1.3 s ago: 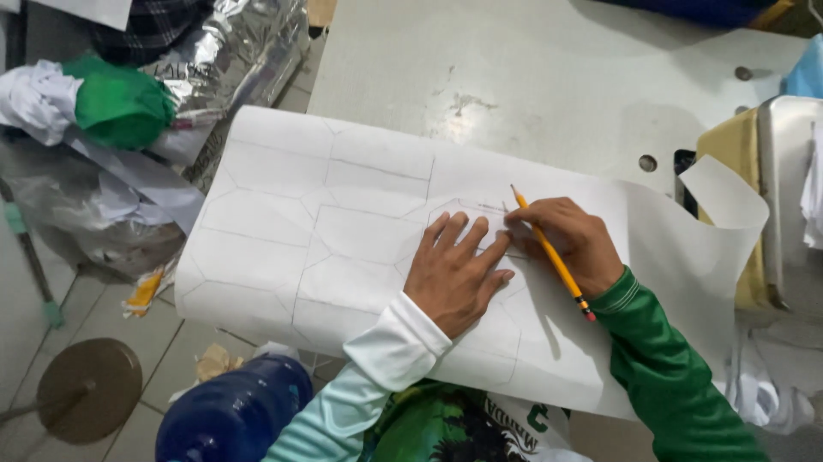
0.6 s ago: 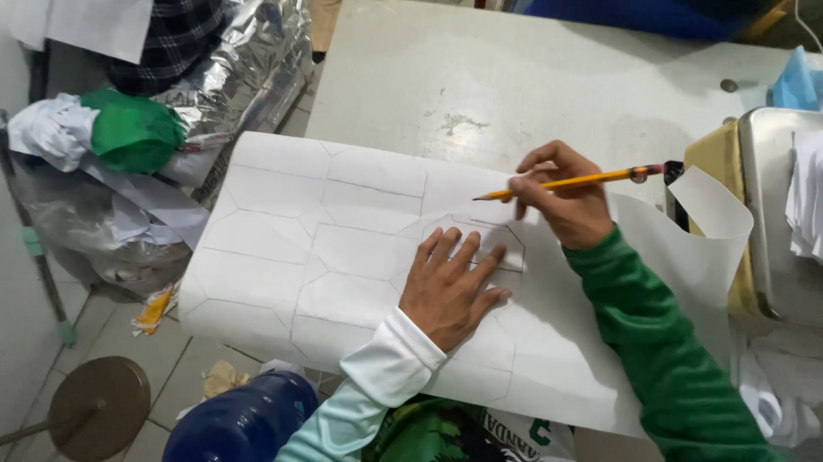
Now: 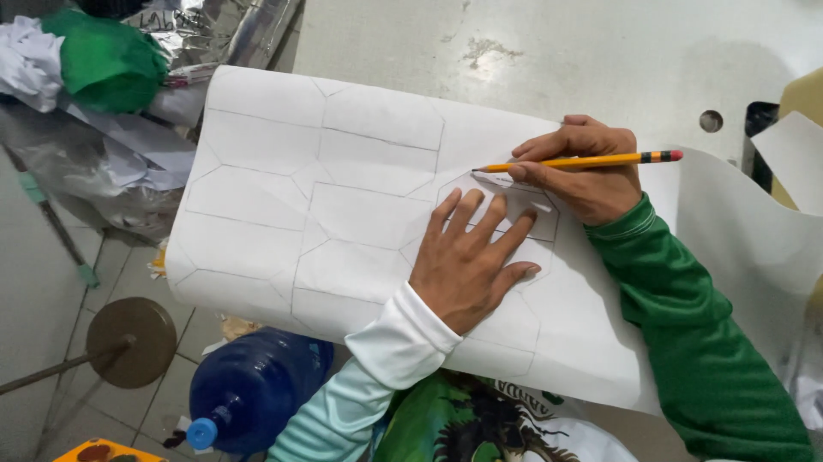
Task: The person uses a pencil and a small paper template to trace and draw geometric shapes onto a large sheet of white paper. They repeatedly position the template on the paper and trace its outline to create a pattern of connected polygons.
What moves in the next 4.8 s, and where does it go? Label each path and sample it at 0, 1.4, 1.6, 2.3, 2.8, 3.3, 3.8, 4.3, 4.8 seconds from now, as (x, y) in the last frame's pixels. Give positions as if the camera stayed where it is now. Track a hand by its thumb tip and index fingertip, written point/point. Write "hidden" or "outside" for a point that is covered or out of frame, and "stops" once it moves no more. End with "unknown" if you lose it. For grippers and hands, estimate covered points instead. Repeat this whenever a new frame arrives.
yellow pencil: (579, 162) (618, 167) (601, 168) (634, 169) (648, 168) (664, 168) (632, 139) (529, 112) (518, 111)
right hand: (510, 170)/(524, 159) (544, 179)/(558, 173) (530, 177)/(545, 174) (556, 182)/(573, 178) (565, 177)/(578, 169) (577, 183)/(592, 175) (559, 143)/(568, 136) (466, 144)/(487, 140) (461, 134)/(483, 143)

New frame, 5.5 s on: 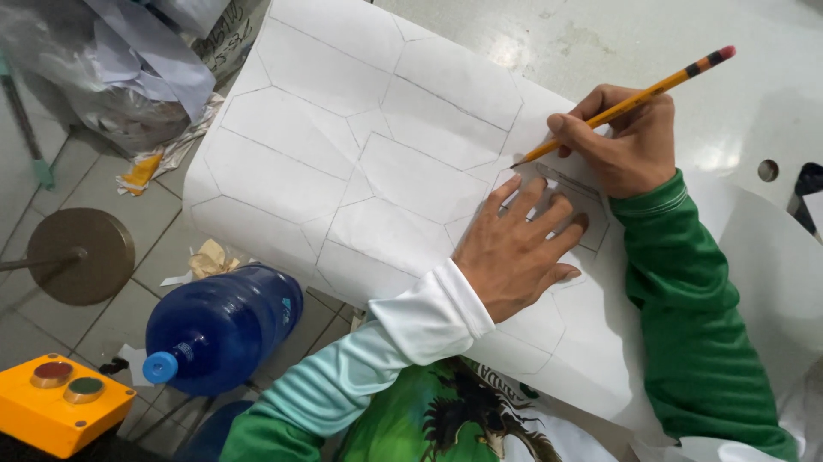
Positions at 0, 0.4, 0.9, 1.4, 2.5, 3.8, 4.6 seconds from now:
yellow pencil: (622, 108) (635, 111) (655, 106) (646, 175) (599, 176) (619, 141) (452, 44)
left hand: (576, 268)/(574, 225) (575, 272)/(577, 225) (573, 271)/(577, 226) (575, 273)/(583, 222) (524, 235)/(562, 217) (632, 85)/(630, 71) (409, 42)/(406, 41)
right hand: (548, 114)/(569, 134) (559, 116)/(578, 135) (575, 108)/(592, 123) (628, 145)/(619, 200) (568, 220)/(560, 218) (589, 221)/(542, 197) (570, 218)/(506, 200)

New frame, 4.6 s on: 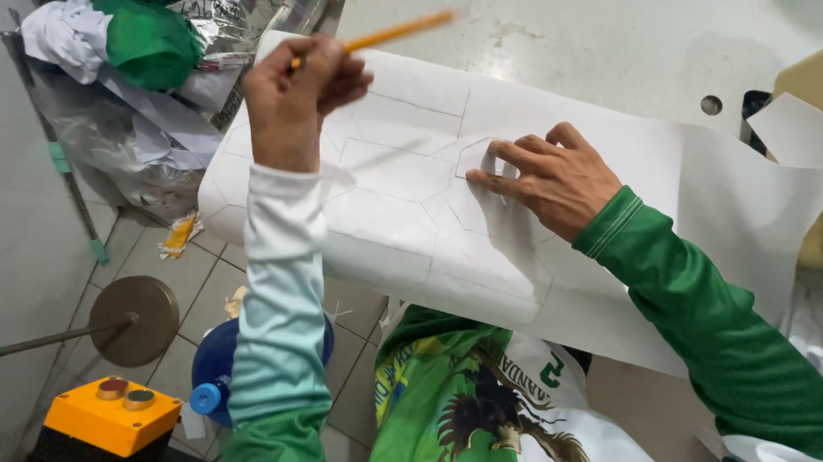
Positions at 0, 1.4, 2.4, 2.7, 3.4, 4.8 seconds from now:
yellow pencil: (373, 38) (207, 132) (426, 193) (432, 204) (426, 214) (425, 217)
left hand: (337, 41)/(341, 46) (200, 166)/(203, 125) (452, 164)/(454, 165) (455, 171)/(454, 174) (450, 179)/(453, 187) (453, 183)/(454, 189)

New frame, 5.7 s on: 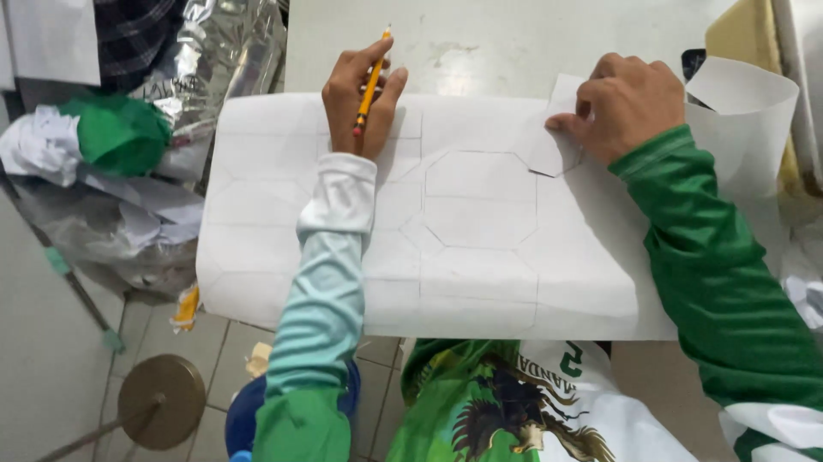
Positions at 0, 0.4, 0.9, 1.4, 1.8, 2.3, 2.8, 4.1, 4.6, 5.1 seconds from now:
yellow pencil: (373, 82) (387, 88) (428, 100) stops
small white paper template: (566, 130) (501, 109) (491, 124) (483, 122) stops
left hand: (402, 72)/(390, 40) (410, 86)/(405, 47) (461, 125)/(450, 57) (451, 122)/(447, 65) stops
right hand: (545, 124)/(588, 118) (507, 95)/(551, 92) (501, 118)/(504, 91) (511, 135)/(508, 109) (513, 145)/(511, 105) stops

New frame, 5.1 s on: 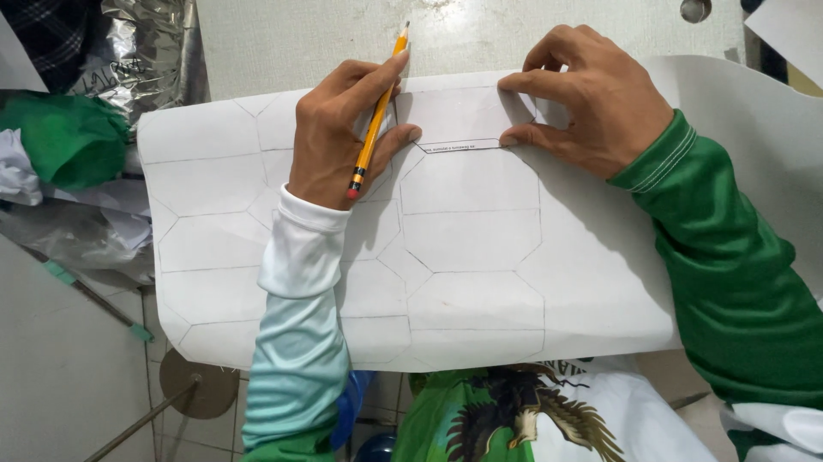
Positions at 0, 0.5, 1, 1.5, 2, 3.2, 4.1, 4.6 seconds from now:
yellow pencil: (379, 112) (380, 111) (379, 112) (381, 110) (381, 110) (422, 137) (460, 157) (489, 121)
left hand: (427, 123)/(404, 56) (427, 124)/(404, 57) (424, 128)/(403, 56) (421, 129)/(404, 59) (425, 124)/(404, 55) (430, 120)/(454, 81) (461, 141)/(493, 132) (443, 142)/(499, 128)
right hand: (502, 143)/(503, 84) (502, 144)/(503, 83) (503, 142)/(503, 83) (505, 141)/(504, 81) (505, 140)/(502, 85) (491, 139)/(457, 142) (494, 140)/(469, 98) (535, 99)/(520, 94)

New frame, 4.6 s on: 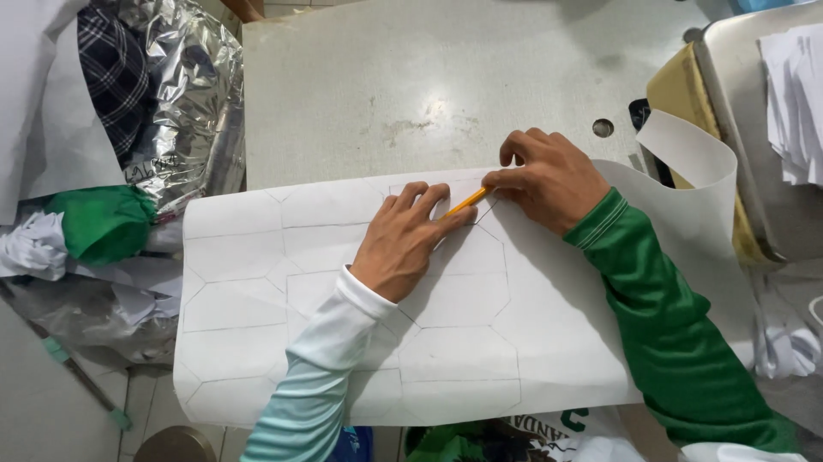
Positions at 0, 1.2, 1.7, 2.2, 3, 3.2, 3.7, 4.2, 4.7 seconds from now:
yellow pencil: (465, 204) (571, 201) (501, 225) (503, 224) (613, 172) (610, 208) (553, 227) (550, 227) (581, 224)
left hand: (430, 220)/(472, 209) (428, 220)/(481, 210) (435, 215)/(474, 215) (465, 223)/(473, 212) (466, 212)/(477, 203) (462, 216)/(483, 200) (453, 213)/(483, 199) (449, 214)/(482, 199) (441, 224)/(477, 205)
right hand: (500, 188)/(487, 185) (506, 156)/(507, 146) (482, 193)/(480, 185) (487, 188)/(481, 186) (524, 171)/(505, 163) (520, 192)/(528, 176) (508, 200)/(516, 192) (502, 200)/(514, 194) (514, 211)/(521, 210)

